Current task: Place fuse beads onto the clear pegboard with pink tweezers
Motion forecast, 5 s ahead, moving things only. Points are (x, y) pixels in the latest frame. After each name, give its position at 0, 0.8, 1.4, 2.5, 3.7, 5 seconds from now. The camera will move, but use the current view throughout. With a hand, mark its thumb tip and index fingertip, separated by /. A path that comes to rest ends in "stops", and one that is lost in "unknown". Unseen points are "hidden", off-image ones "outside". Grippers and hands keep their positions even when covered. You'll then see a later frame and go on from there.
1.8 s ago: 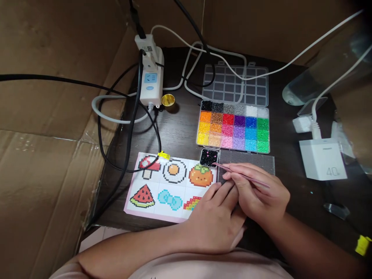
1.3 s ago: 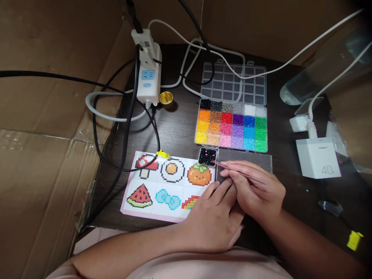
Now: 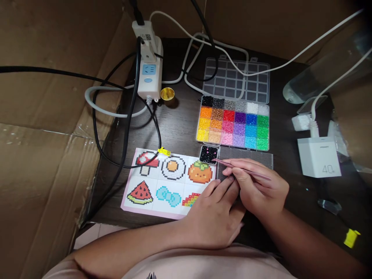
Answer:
pink tweezers: (242, 170) (240, 170) (243, 170) (294, 175) (279, 174) (279, 173)
right hand: (234, 168)/(227, 168) (233, 167)/(225, 164) (234, 168)/(227, 164) (288, 170)/(277, 166) (270, 168)/(261, 165) (271, 167)/(261, 166)

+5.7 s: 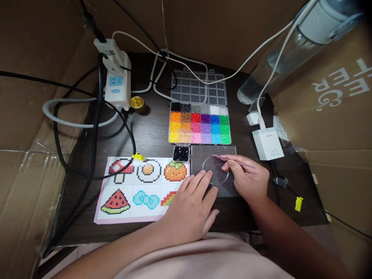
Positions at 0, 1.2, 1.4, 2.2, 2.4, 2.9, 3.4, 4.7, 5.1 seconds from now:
pink tweezers: (235, 162) (208, 166) (205, 166) (205, 164) (205, 164) (205, 164) (205, 165) (238, 164) (236, 164)
right hand: (229, 159)/(223, 157) (202, 164)/(195, 161) (201, 165)/(193, 161) (199, 162)/(192, 160) (199, 162)/(192, 159) (200, 162)/(192, 159) (200, 162)/(193, 160) (234, 159)/(227, 161) (230, 161)/(224, 159)

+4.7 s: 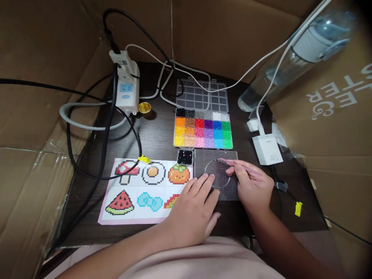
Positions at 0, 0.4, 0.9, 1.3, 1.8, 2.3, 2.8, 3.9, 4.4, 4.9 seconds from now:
pink tweezers: (241, 167) (238, 167) (237, 167) (220, 167) (208, 163) (208, 164) (209, 164) (240, 167) stops
right hand: (236, 163)/(229, 164) (233, 164)/(227, 163) (233, 164)/(227, 162) (216, 166)/(210, 162) (203, 161)/(197, 160) (203, 161)/(197, 160) (204, 161)/(198, 159) (235, 163)/(228, 162) stops

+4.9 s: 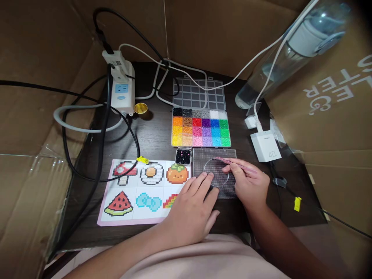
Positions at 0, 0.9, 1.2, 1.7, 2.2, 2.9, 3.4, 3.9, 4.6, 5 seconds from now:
pink tweezers: (236, 164) (232, 167) (209, 163) (204, 162) (203, 161) (226, 162) (239, 165) (238, 165) stops
right hand: (232, 162)/(225, 160) (224, 164)/(218, 161) (203, 161)/(196, 158) (199, 160)/(192, 158) (198, 159)/(192, 158) (222, 159)/(215, 157) (234, 162)/(227, 161) stops

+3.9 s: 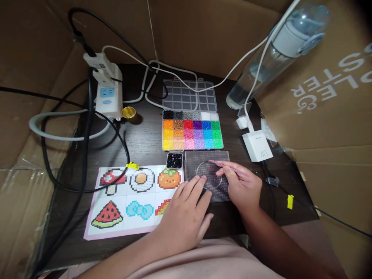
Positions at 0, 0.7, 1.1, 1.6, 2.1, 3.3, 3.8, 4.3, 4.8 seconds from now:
right hand: (225, 166)/(218, 163) (225, 166)/(218, 163) (224, 166)/(218, 163) (222, 166)/(216, 162) (223, 165)/(217, 162) (221, 166)/(215, 162) (222, 166)/(217, 162) (222, 166)/(217, 162) (230, 162)/(226, 160)

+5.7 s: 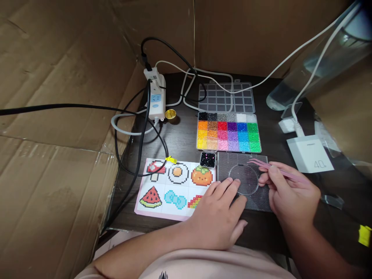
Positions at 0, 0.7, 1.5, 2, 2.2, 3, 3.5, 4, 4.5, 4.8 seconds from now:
left hand: (247, 223)/(244, 201) (247, 223)/(244, 201) (246, 223)/(244, 201) (247, 223)/(244, 201) (245, 221)/(244, 200) (243, 217)/(246, 197) stops

